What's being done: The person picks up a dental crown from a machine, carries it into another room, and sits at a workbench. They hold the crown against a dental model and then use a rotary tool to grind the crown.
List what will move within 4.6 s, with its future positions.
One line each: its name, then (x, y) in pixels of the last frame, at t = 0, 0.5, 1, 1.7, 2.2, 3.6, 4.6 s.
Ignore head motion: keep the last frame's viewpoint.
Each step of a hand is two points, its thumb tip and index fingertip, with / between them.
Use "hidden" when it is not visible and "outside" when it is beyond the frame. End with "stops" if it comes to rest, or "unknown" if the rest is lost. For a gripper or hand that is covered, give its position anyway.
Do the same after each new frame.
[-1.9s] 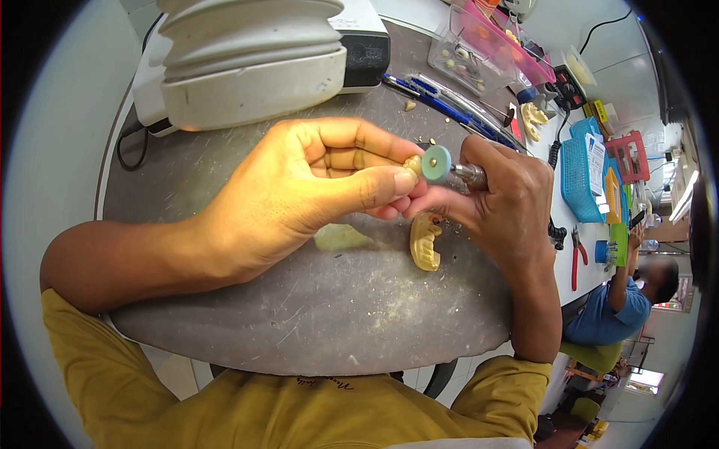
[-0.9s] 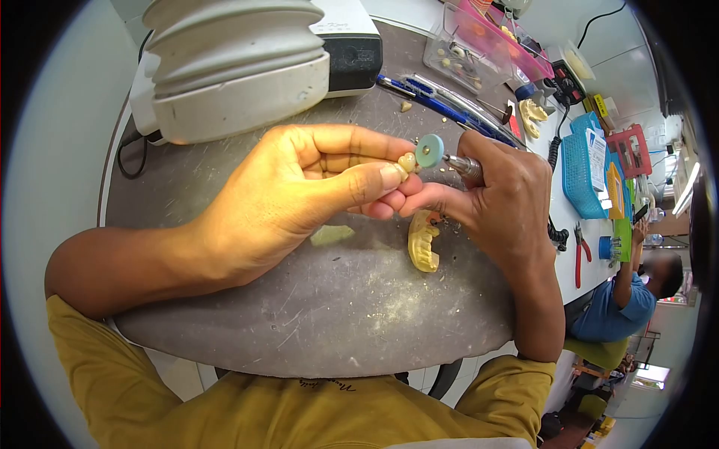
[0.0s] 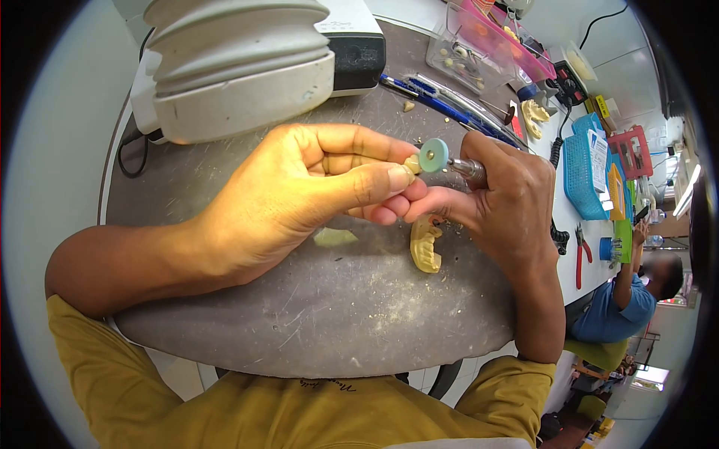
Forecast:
small ivory dental crown: (412, 165) (411, 165) (403, 164) (402, 157) (346, 175) (312, 148) (308, 156)
rotary tool with green grinding wheel: (462, 167) (463, 168) (472, 160) (454, 170) (448, 161) (397, 159) (395, 164)
left hand: (398, 165)/(413, 156) (398, 164)/(414, 159) (398, 172)/(411, 150) (394, 160)/(406, 145) (358, 183)/(354, 162) (289, 150)/(317, 124) (294, 160)/(317, 129)
right hand: (405, 213)/(477, 179) (406, 213)/(475, 178) (410, 213)/(476, 169) (402, 206)/(464, 172) (424, 165)/(427, 93) (334, 204)/(417, 165) (333, 208)/(410, 167)

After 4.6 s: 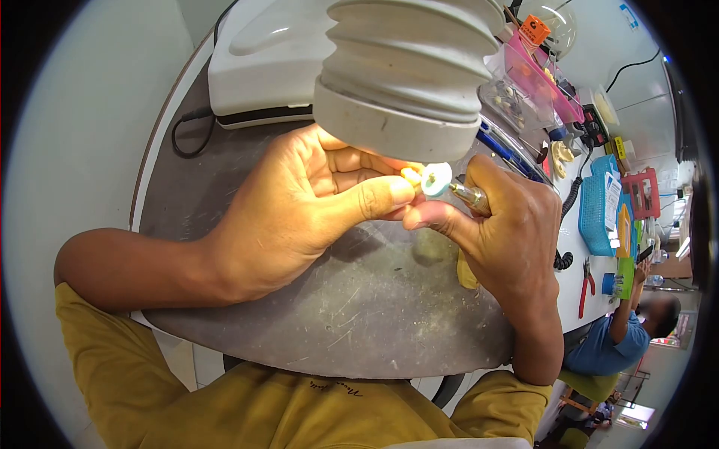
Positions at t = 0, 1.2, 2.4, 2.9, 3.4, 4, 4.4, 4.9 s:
small ivory dental crown: (411, 177) (414, 184) (415, 184) (415, 187) (414, 191) (418, 195) stops
left hand: (405, 179)/(418, 154) (406, 187)/(415, 168) (406, 182)/(418, 171) (406, 188)/(416, 175) (403, 192)/(416, 182) (411, 195)/(417, 186) stops
right hand: (409, 223)/(474, 197) (409, 230)/(475, 197) (410, 230)/(469, 194) (412, 236)/(467, 189) stops

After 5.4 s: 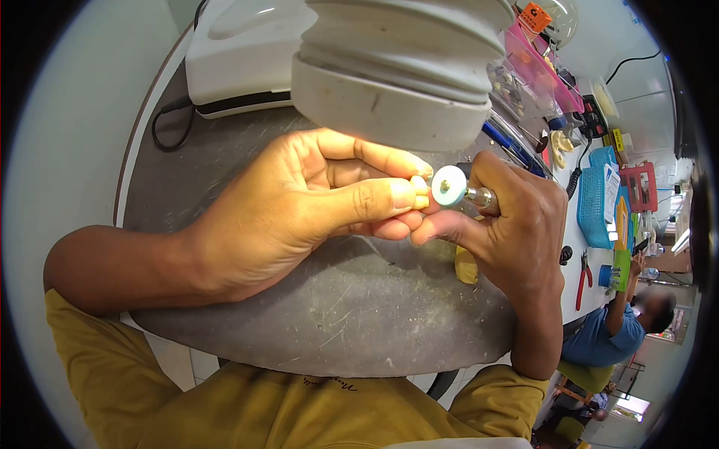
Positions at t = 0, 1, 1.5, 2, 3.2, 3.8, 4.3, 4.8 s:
small ivory dental crown: (419, 193) (421, 198) (420, 198) (416, 191) (415, 179) (417, 183) (417, 187) (421, 202)
rotary tool with green grinding wheel: (476, 196) (473, 200) (471, 202) (495, 230) (500, 198) (469, 195) (466, 203) (480, 200)
left hand: (410, 184)/(421, 171) (416, 198)/(427, 182) (411, 203)/(426, 185) (407, 188)/(423, 179) (403, 171)/(416, 159) (405, 182)/(418, 173) (412, 190)/(415, 178) (416, 190)/(423, 183)
right hand: (414, 235)/(483, 194) (417, 234)/(481, 199) (415, 235)/(483, 200) (421, 228)/(466, 168) (425, 235)/(503, 203) (409, 232)/(481, 206) stops

